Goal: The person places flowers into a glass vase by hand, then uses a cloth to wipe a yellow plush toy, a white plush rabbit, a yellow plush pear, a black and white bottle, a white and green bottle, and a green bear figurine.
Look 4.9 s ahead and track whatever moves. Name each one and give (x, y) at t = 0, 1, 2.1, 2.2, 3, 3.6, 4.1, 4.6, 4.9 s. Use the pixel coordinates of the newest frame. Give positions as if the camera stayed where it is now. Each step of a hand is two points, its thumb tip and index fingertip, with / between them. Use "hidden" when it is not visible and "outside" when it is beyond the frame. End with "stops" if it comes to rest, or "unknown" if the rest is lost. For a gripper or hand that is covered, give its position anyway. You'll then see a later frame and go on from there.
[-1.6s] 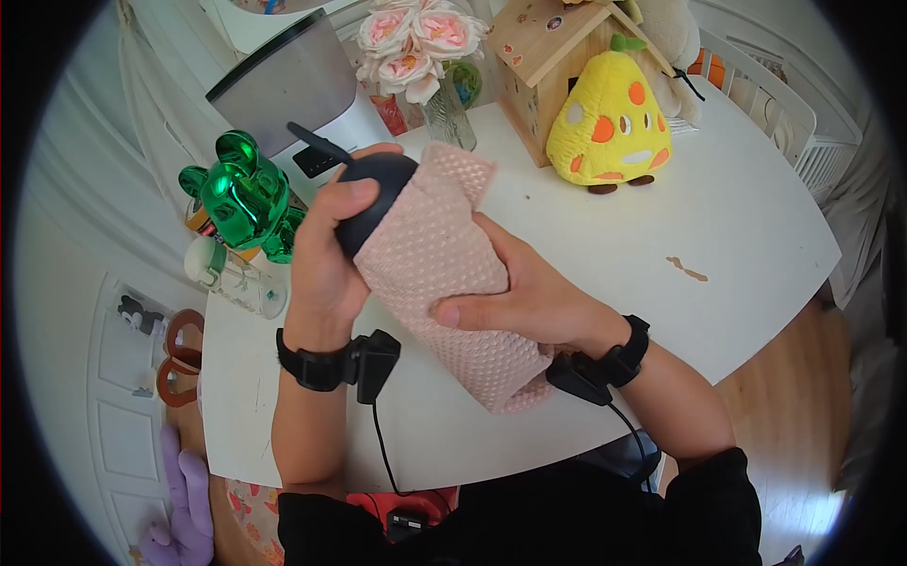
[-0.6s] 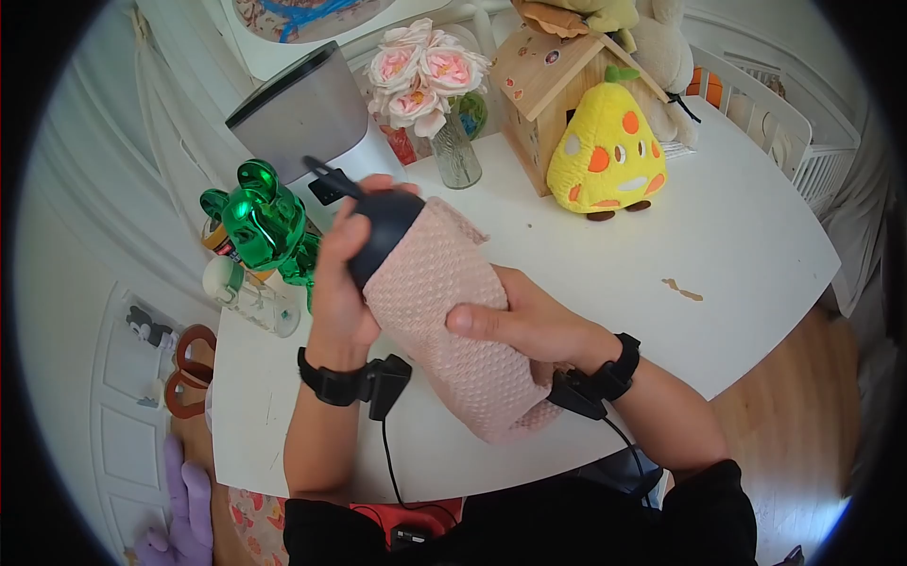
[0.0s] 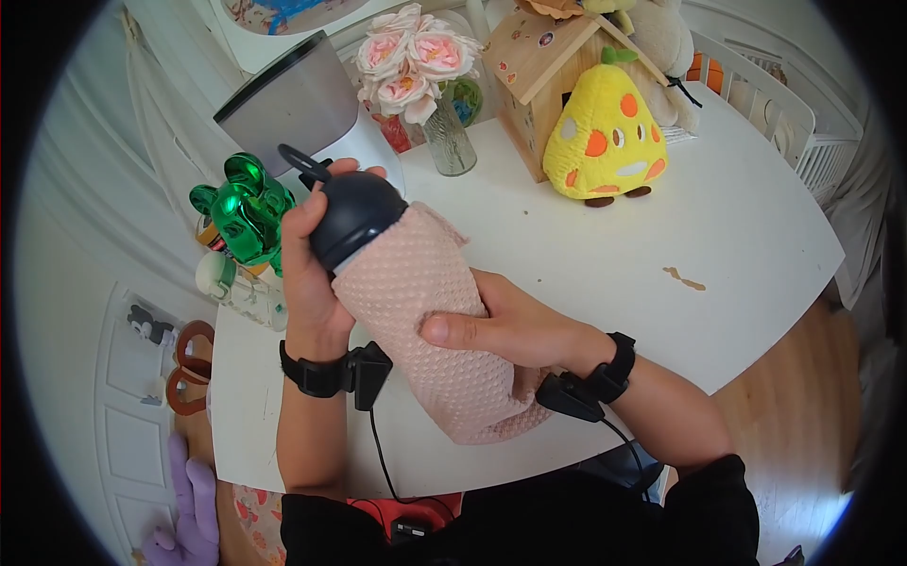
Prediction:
black and white bottle with loop lid: (390, 269) (416, 277) (361, 276) (414, 285) (416, 284) (422, 284) (412, 292) (434, 289) (383, 321)
pink textured cloth: (432, 323) (455, 337) (437, 336) (449, 344) (454, 338) (457, 340) (453, 338) (463, 335) (441, 376)
left hand: (305, 194)/(350, 163) (395, 247)/(413, 193) (244, 204)/(285, 166) (349, 227)/(387, 192) (371, 230)/(398, 188) (382, 215)/(411, 191) (322, 221)/(368, 188) (425, 234)/(430, 210) (237, 269)/(357, 190)
right hand: (420, 326)/(404, 287) (423, 330)/(418, 253) (417, 340)/(407, 284) (426, 333)/(414, 285) (437, 312)/(416, 269) (434, 310)/(420, 268) (435, 305)/(414, 278) (427, 327)/(429, 257) (431, 377)/(395, 313)

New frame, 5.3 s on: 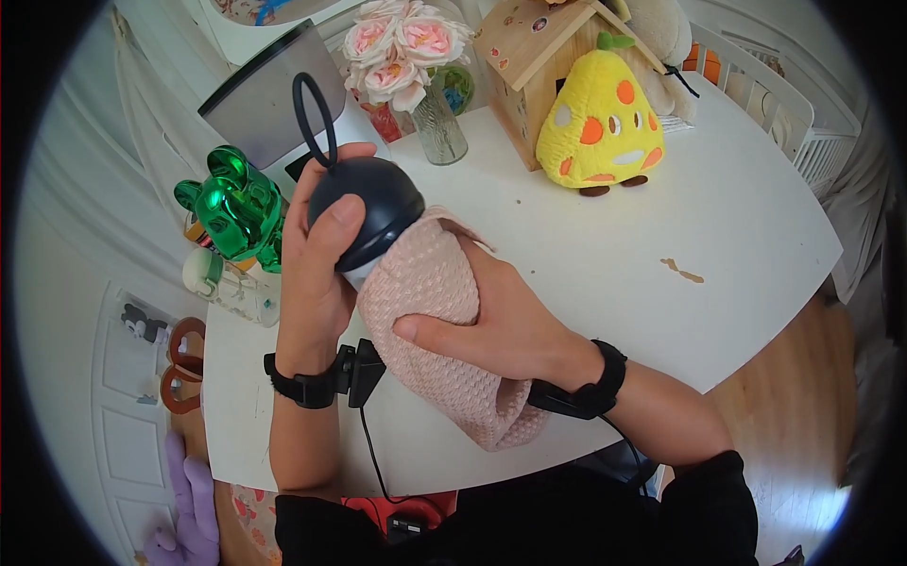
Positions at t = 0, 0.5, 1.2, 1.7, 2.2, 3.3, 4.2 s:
black and white bottle with loop lid: (397, 262) (412, 263) (374, 257) (423, 280) (418, 288) (239, 324) (185, 321)
pink textured cloth: (442, 325) (447, 326) (460, 348) (498, 341) (488, 319) (471, 356) (468, 361)
left hand: (344, 191)/(364, 153) (383, 208)/(397, 172) (273, 229)/(268, 167) (434, 308)/(346, 210) (412, 256)/(371, 180) (193, 274)/(176, 213) (178, 297)/(149, 292)
right hand: (403, 330)/(421, 237) (408, 318)/(411, 234) (452, 240)/(403, 254) (481, 222)/(454, 262) (482, 238)/(426, 256) (442, 312)/(414, 285) (450, 319)/(446, 308)

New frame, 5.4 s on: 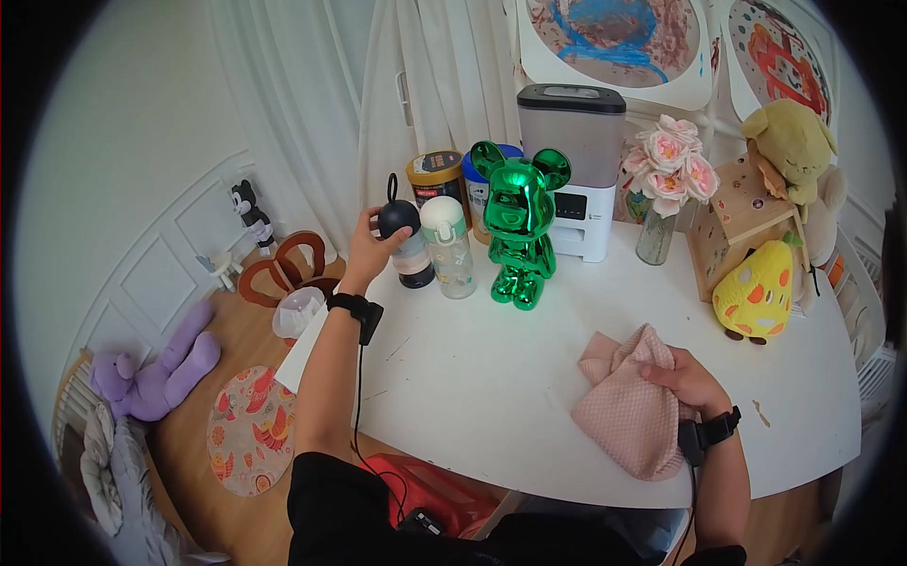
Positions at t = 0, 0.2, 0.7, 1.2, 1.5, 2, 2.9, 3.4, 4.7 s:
pink textured cloth: (632, 405) (632, 403) (635, 404) (634, 406) (678, 355) (683, 343) (658, 335) (670, 336) (661, 338)
clear bottle with white and green lid: (449, 248) (449, 248) (450, 247) (448, 259) (563, 346) (628, 341) (629, 360) (630, 372) (629, 374)
left hand: (409, 229)/(380, 208) (399, 232)/(371, 211) (452, 245)/(421, 214) (468, 244)/(425, 211) (599, 365)/(581, 280) (674, 377)/(661, 299) (659, 391)/(672, 338) (673, 395)/(674, 315) (639, 355)/(645, 318)
right hand: (642, 371)/(635, 364) (643, 370)/(635, 364) (643, 371)/(634, 361) (643, 374)/(634, 360) (724, 309)/(684, 306) (692, 360)/(699, 308) (690, 299)/(695, 269) (671, 346)/(676, 289) (655, 359)/(671, 296)

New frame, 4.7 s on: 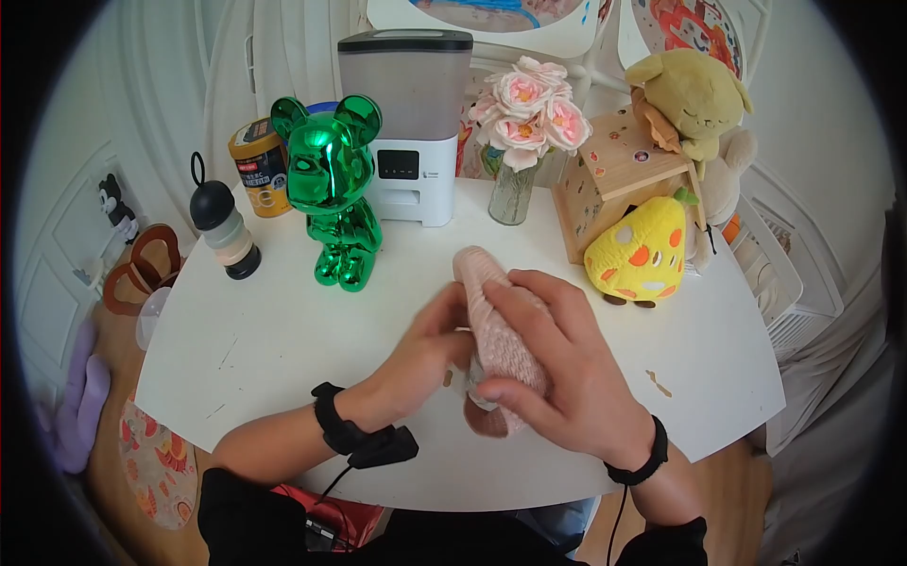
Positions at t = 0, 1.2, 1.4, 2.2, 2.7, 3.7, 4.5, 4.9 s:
pink textured cloth: (499, 340) (501, 365) (499, 364) (531, 366) (535, 400) (546, 361) (530, 367) (524, 380)
clear bottle with white and green lid: (479, 365) hidden hidden (511, 345) (518, 354) (502, 335) (489, 343) (490, 337)
left hand: (482, 349)/(487, 300) (507, 395)/(528, 353) (509, 391)/(527, 351) (539, 402)/(543, 294) (525, 398)/(533, 310) (528, 375)/(506, 303) (458, 350)/(500, 303) (468, 350)/(509, 296)
right hand: (494, 367)/(509, 279) (499, 314)/(502, 306) (508, 328)/(503, 306) (565, 273)/(508, 278) (545, 332)/(509, 319) (503, 404)/(571, 298) (489, 424)/(566, 297) (484, 429)/(549, 307)

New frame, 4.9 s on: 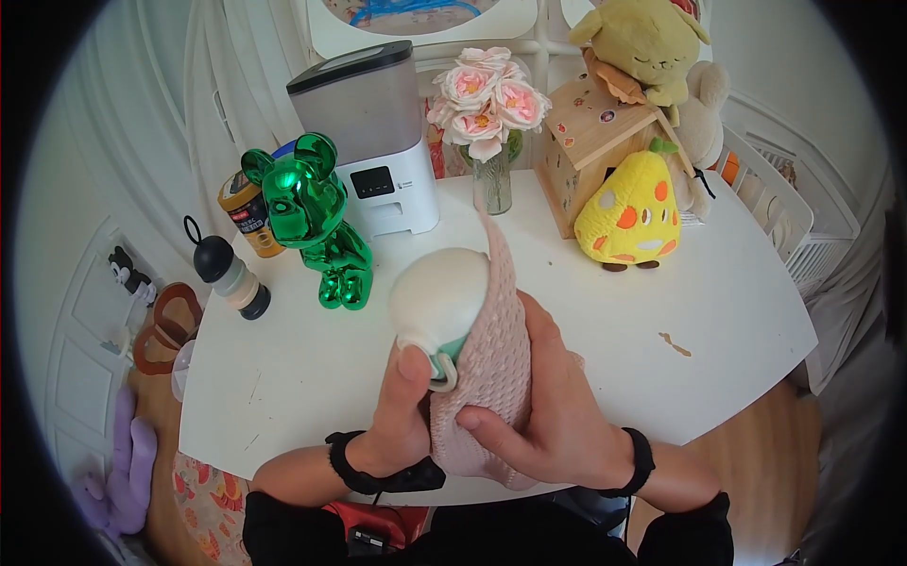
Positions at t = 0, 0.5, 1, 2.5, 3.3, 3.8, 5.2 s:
pink textured cloth: (492, 368) (487, 401) (466, 359) (451, 365) (451, 404) (464, 423) (498, 427)
clear bottle with white and green lid: (446, 333) (407, 333) (426, 309) (445, 324) (376, 325) (380, 330) (475, 365)
left hand: (401, 349)/(468, 289) (262, 332)/(379, 256) (360, 282)/(438, 256) (441, 325)/(488, 290) (264, 318)/(343, 247) (262, 342)/(329, 268) (395, 310)/(476, 280)
right hand: (461, 420)/(507, 292) (466, 452)/(481, 335) (441, 422)/(507, 296) (448, 389)/(491, 246) (437, 460)/(481, 323) (442, 467)/(480, 336) (540, 414)/(520, 262)

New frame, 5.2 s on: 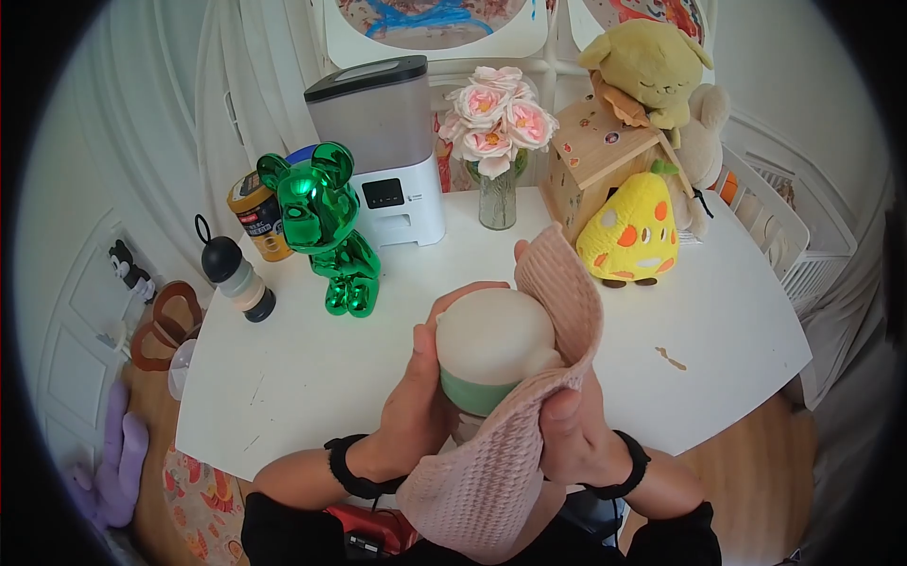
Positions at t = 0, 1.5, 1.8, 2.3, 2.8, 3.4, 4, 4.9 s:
pink textured cloth: (510, 424) (477, 447) (475, 420) (457, 404) (438, 403) (427, 409) (473, 425) (530, 456)
clear bottle with white and green lid: (489, 368) (418, 320) (451, 344) (441, 335) (432, 326) (424, 336) (401, 342) (267, 319)
left hand: (420, 315)/(488, 291) (301, 299)/(394, 251) (407, 323)/(480, 297) (456, 321)/(493, 303) (362, 302)/(442, 278) (312, 314)/(433, 290) (309, 393)/(335, 263) (216, 280)/(222, 240)
right hand: (552, 409)/(531, 275) (445, 440)/(482, 321) (473, 321)/(521, 189) (445, 373)/(463, 278) (489, 372)/(495, 290) (439, 439)/(467, 326) (491, 395)/(460, 387) (563, 423)/(551, 413)

